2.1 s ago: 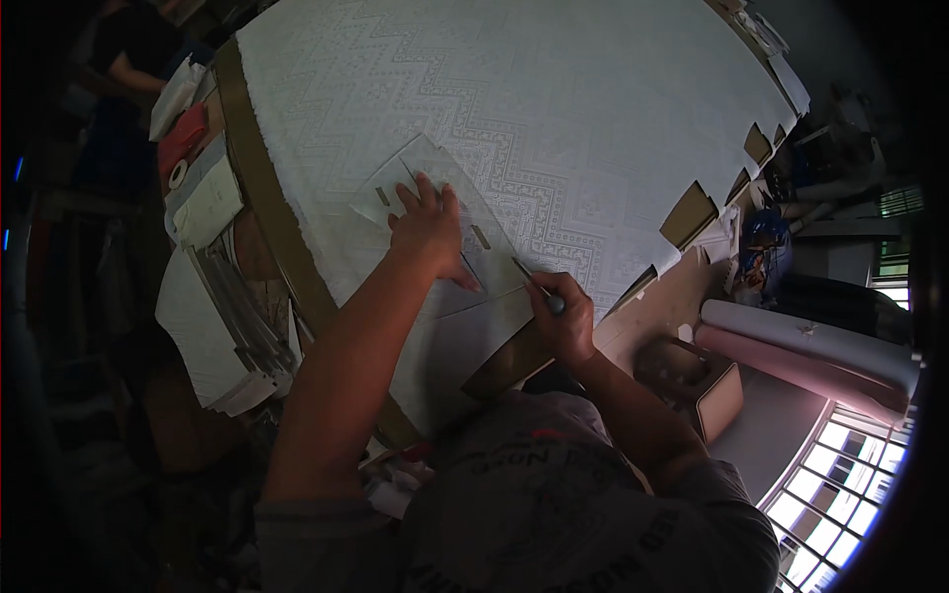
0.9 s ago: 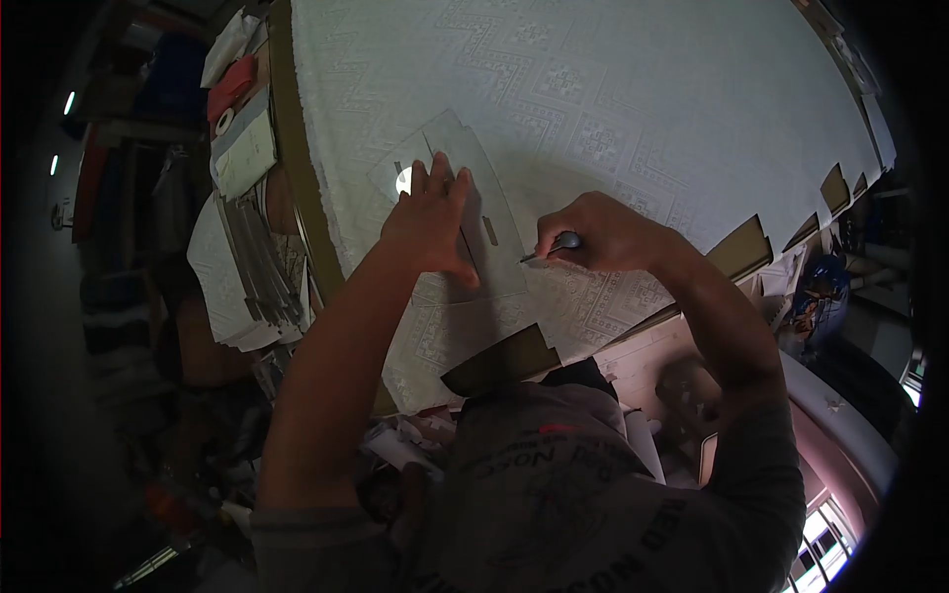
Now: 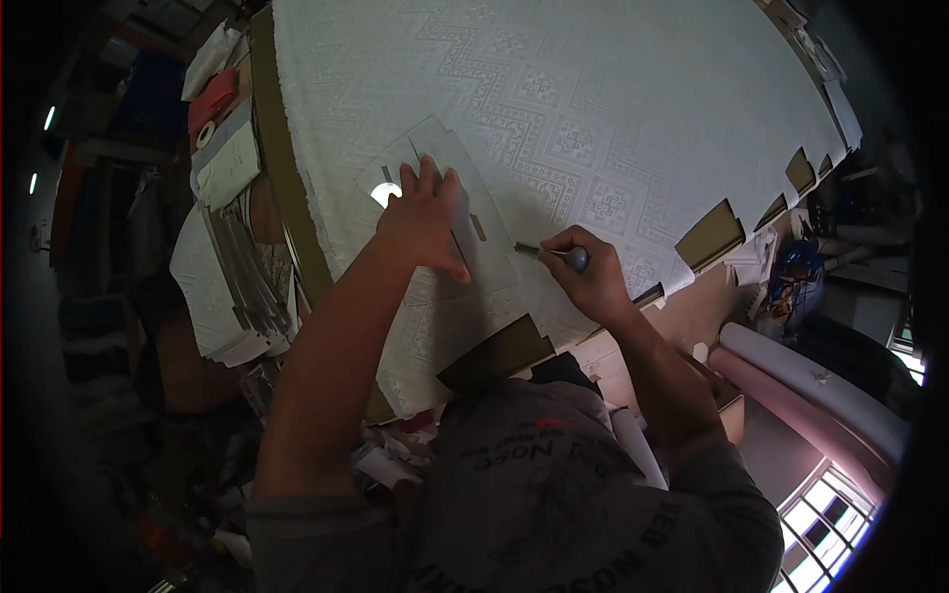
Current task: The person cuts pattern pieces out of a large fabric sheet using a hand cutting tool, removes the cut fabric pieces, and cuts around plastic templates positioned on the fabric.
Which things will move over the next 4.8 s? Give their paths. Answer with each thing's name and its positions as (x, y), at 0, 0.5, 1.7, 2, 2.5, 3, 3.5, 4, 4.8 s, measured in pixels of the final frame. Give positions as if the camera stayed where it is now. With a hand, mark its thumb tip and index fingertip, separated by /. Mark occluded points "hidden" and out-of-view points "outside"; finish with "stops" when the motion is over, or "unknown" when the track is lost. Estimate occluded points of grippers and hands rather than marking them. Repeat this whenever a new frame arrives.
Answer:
grey-handled cutting knife: (556, 254) (534, 257) (478, 114) (471, 102) (481, 129) (455, 115) (452, 101) (379, 124) (338, 150)
left hand: (453, 279)/(446, 173) (455, 280)/(443, 171) (459, 277)/(444, 174) (457, 274)/(446, 173) (457, 275)/(446, 174) (456, 276)/(448, 172) (455, 276)/(443, 175) (454, 244)/(443, 177) (464, 204)/(450, 182)
right hand: (541, 262)/(546, 254) (520, 255)/(530, 250) (471, 116)/(474, 106) (468, 118)/(464, 113) (465, 138)/(470, 129) (442, 119)/(452, 113) (447, 103)/(449, 94) (387, 133)/(380, 128) (345, 154)/(335, 156)

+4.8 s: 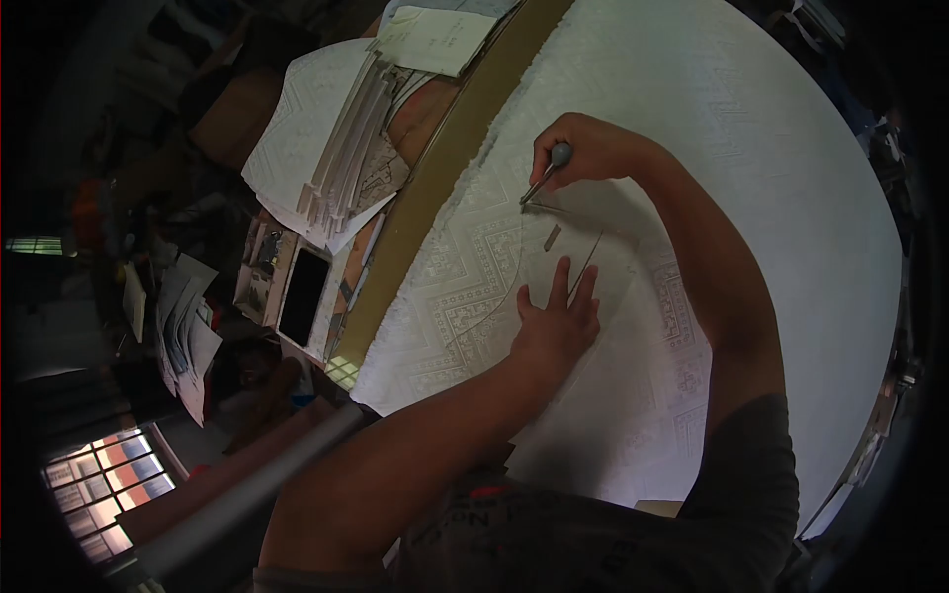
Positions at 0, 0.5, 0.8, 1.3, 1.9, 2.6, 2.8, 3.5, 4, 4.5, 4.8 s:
grey-handled cutting knife: (547, 173) (510, 168) (513, 171) (506, 221) (454, 328) (663, 400) (624, 442) (615, 435) (643, 480) (649, 475) (655, 475)
clear plastic template: (555, 311) (555, 311) (555, 311) (555, 311) (555, 311) (555, 311) (555, 311) (607, 359) (646, 407) (636, 396) (638, 394)
cut white fabric piece: hidden hidden hidden hidden hidden hidden hidden hidden (548, 320) (544, 322) (436, 289)
left hand: (574, 333)/(586, 301) (568, 336)/(586, 305) (574, 331)/(590, 308) (575, 332)/(589, 306) (587, 332)/(591, 293) (585, 328)/(595, 297) (552, 357)/(586, 307) (533, 422)/(563, 379) (533, 367)/(515, 303) (530, 315)/(510, 286) (406, 291)/(395, 262)
right hand: (548, 184)/(539, 175) (527, 187)/(511, 183) (532, 190)/(517, 186) (525, 241)/(512, 239) (457, 338)/(451, 327) (657, 404)/(666, 388) (615, 442)/(623, 429) (553, 438)/(585, 430) (594, 473)/(624, 473) (603, 466)/(630, 461) (617, 462)/(647, 457)

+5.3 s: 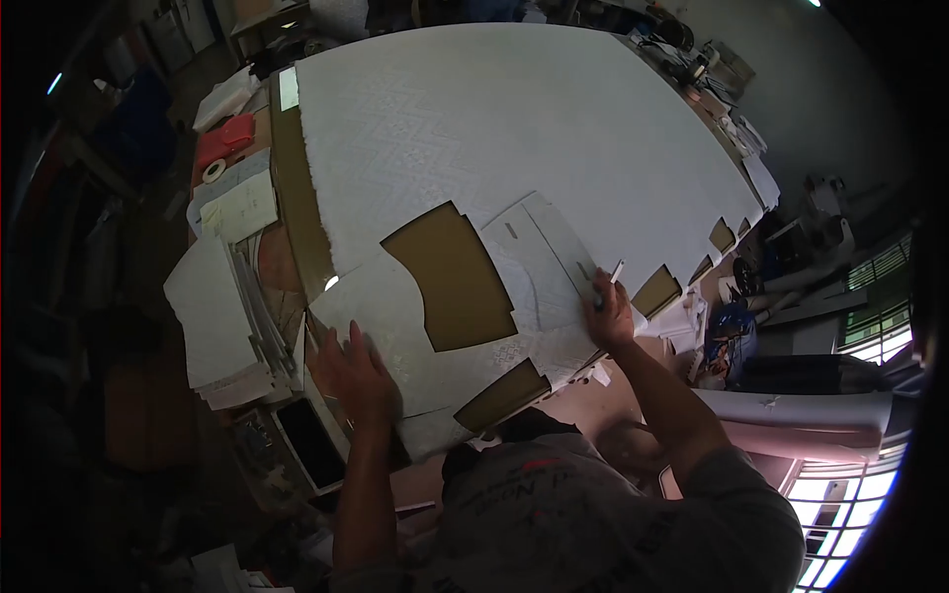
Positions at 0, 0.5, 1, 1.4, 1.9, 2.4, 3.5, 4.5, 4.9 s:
left hand: (372, 354)/(349, 324) (534, 312)/(520, 276) (546, 282)/(529, 245) (550, 276)/(529, 240) (550, 278)/(527, 242) (555, 282)/(529, 242) stops
right hand: (589, 303)/(602, 271) (593, 304)/(606, 274) (616, 305)/(621, 276) (612, 310)/(616, 278) stops

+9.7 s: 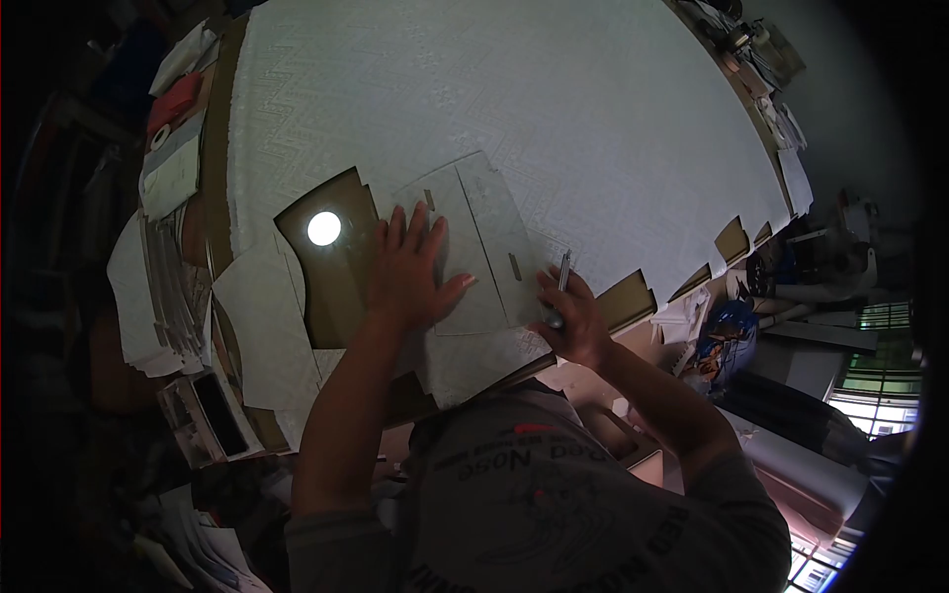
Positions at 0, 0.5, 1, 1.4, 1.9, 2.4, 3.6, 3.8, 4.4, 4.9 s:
grey-handled cutting knife: (560, 285) (560, 285) (561, 284) (561, 284) (561, 285) (563, 283) (577, 319) (576, 319) (450, 347) (580, 341)
left hand: (468, 279)/(440, 219) (467, 278)/(441, 219) (461, 268)/(438, 221) (494, 283)/(468, 220) (494, 305)/(487, 210) (492, 310)/(490, 205) unknown
right hand: (533, 329)/(543, 294) (534, 329)/(543, 296) (534, 329)/(544, 296) (534, 329)/(543, 295) (534, 330)/(543, 294) (538, 325)/(547, 296) (572, 330)/(569, 321) (571, 329)/(568, 323) (458, 358)/(447, 347) (571, 345)/(574, 331)

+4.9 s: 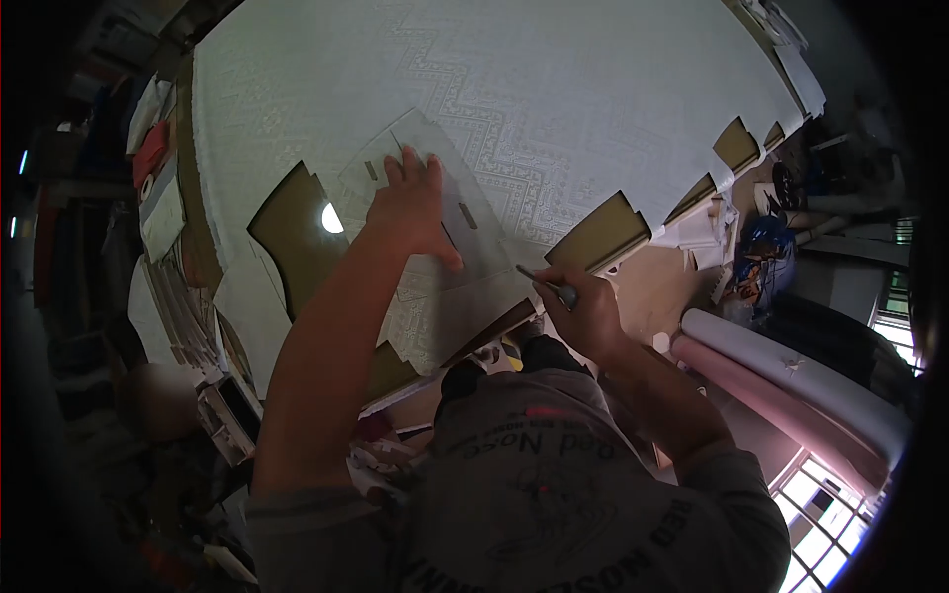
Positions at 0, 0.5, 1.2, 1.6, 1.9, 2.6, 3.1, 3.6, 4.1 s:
grey-handled cutting knife: (549, 285) (534, 279) (528, 271) (539, 227) (538, 218) (534, 223) (547, 241) (527, 239) (492, 172)
right hand: (539, 291)/(540, 274) (524, 277)/(533, 271) (516, 272)/(524, 261) (531, 232)/(532, 218) (534, 232)/(526, 223) (533, 233)/(528, 229) (535, 246)/(537, 237) (514, 237)/(522, 232) (478, 172)/(488, 165)

